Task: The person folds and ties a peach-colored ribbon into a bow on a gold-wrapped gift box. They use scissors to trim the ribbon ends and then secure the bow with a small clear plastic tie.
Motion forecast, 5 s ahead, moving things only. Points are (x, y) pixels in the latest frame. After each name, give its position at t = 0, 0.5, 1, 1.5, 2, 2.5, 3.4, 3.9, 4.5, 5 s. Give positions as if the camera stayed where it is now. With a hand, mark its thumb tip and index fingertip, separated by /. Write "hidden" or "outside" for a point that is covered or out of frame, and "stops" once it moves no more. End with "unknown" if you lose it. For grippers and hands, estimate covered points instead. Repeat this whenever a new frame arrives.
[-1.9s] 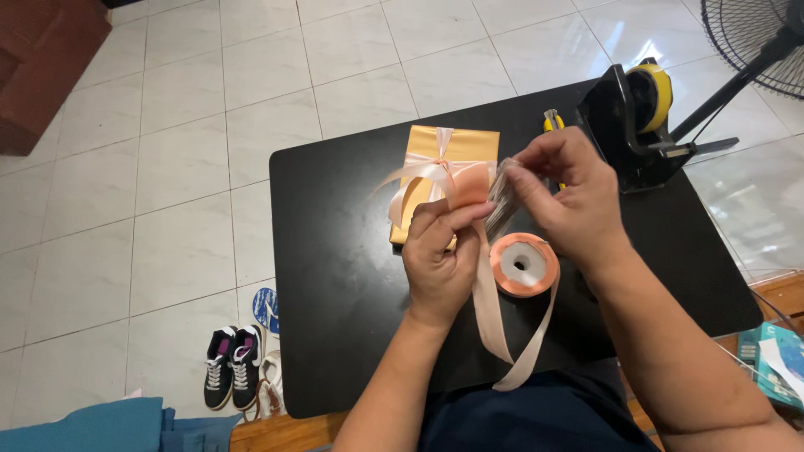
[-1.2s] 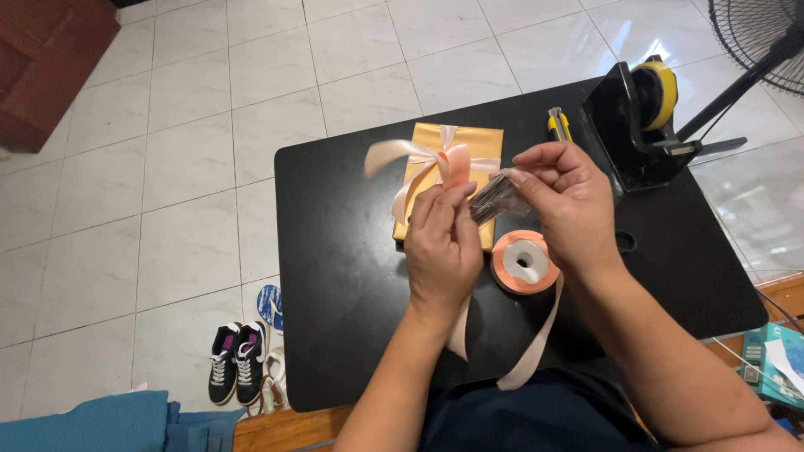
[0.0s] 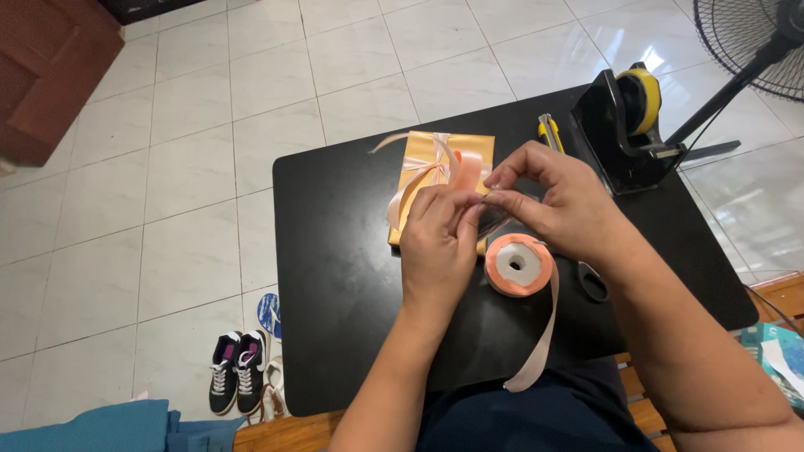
folded peach ribbon bow: (465, 177) (471, 166) (491, 157) (496, 161) (485, 163) (492, 167) (486, 161) (491, 169) (486, 162) (506, 157)
clear packet of silver twist ties: (495, 216) (484, 198) (499, 193) (513, 203) (511, 190) (514, 204) (507, 204) (504, 211) (501, 208) (529, 196)
left hand: (478, 205)/(474, 198) (480, 194)/(476, 186) (487, 190)/(493, 178) (504, 188)/(502, 182) (500, 187)/(495, 180) (503, 190)/(500, 189) (490, 190)/(490, 187) (499, 202)/(489, 198) (496, 192)/(489, 185) (517, 187)/(511, 182)
right hand: (492, 196)/(500, 184) (496, 196)/(489, 182) (510, 184)/(510, 178) (534, 171)/(531, 172) (516, 175)/(526, 162) (546, 164)/(543, 162) (538, 175)/(547, 167) (533, 187)/(524, 178) (518, 191)/(524, 181) (568, 154)/(559, 158)

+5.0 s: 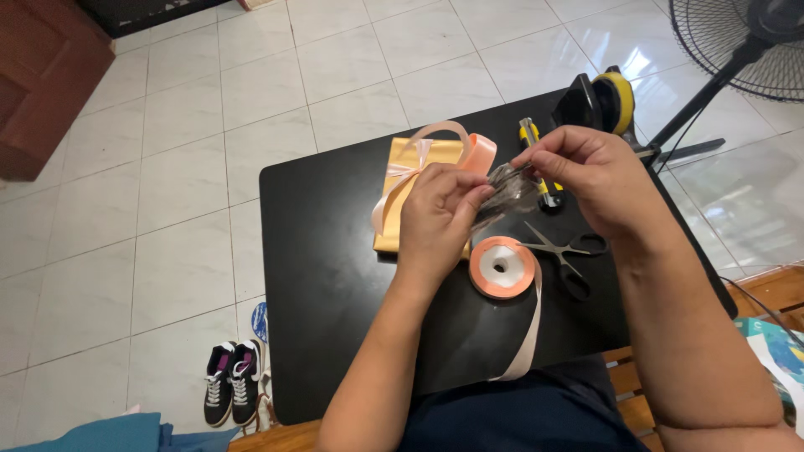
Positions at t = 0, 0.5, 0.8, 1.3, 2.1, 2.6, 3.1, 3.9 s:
folded peach ribbon bow: (476, 159) (506, 148) (523, 142) (520, 136) (517, 139) (515, 139) (511, 135) (486, 158)
clear packet of silver twist ties: (501, 197) (541, 185) (560, 175) (554, 168) (554, 173) (551, 177) (546, 174) (549, 201)
thin silver twist tie: hidden (578, 124) (580, 130) hidden hidden (588, 100) hidden hidden
left hand: (488, 189)/(483, 183) (520, 164)/(512, 163) (534, 164)/(527, 164) (532, 154)/(524, 155) (527, 161)/(522, 162) (528, 160)/(522, 162) (521, 156)/(516, 155) (468, 168)/(499, 153)
right hand: (537, 155)/(529, 158) (630, 97)/(637, 103) (608, 110)/(611, 113) (581, 130)/(583, 91) (575, 131)/(565, 123) (613, 93)/(605, 100) (566, 157)/(565, 160) (551, 162)/(561, 161)

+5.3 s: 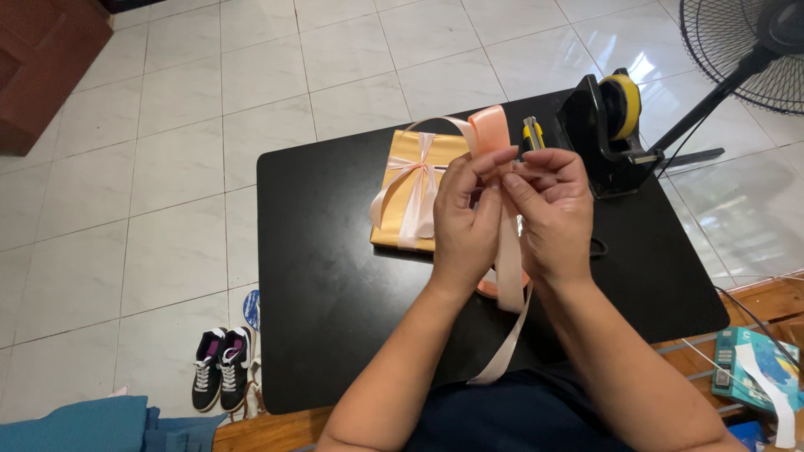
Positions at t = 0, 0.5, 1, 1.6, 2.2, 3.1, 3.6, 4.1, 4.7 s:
folded peach ribbon bow: (495, 161) (521, 155) (508, 163) (496, 181) (502, 196) (495, 193) (488, 189) (492, 175) (475, 180)
thin silver twist tie: (516, 163) (541, 146) (536, 150) (520, 158) (502, 187) (502, 168) (507, 162) (533, 169) hidden
left hand: (495, 185)/(510, 153) (462, 193)/(475, 166) (493, 202)/(507, 199) (493, 176)/(492, 164) (489, 187)/(496, 179) (484, 181)/(498, 168) (487, 186)/(475, 166) (453, 181)/(445, 134) (495, 191)/(497, 166)
right hand: (513, 177)/(532, 157) (536, 152)/(560, 122) (522, 162)/(547, 128) (502, 179)/(524, 129) (493, 199)/(503, 109) (494, 194)/(487, 137) (502, 185)/(496, 158) (511, 171)/(513, 170) (492, 186)/(493, 182)

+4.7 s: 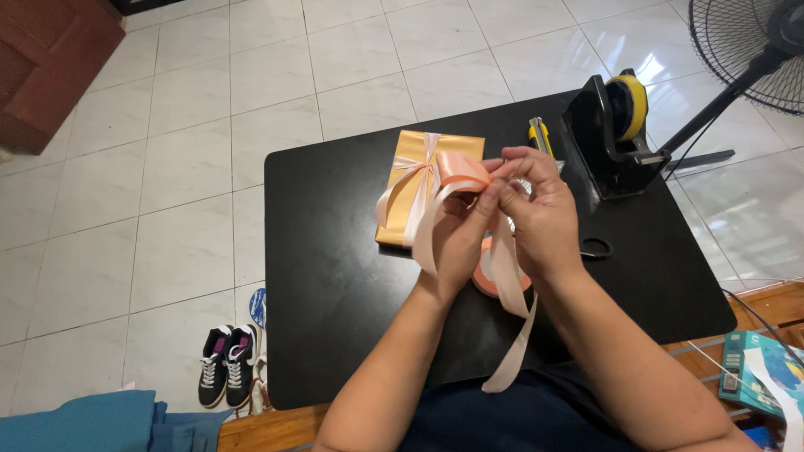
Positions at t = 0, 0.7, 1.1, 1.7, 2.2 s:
folded peach ribbon bow: (476, 180) (467, 177) (466, 186) (468, 177) (456, 172)
left hand: (496, 190)/(499, 165) (508, 207)/(497, 170) (487, 194)/(499, 172) (485, 182)/(488, 170) (469, 183)/(476, 171)

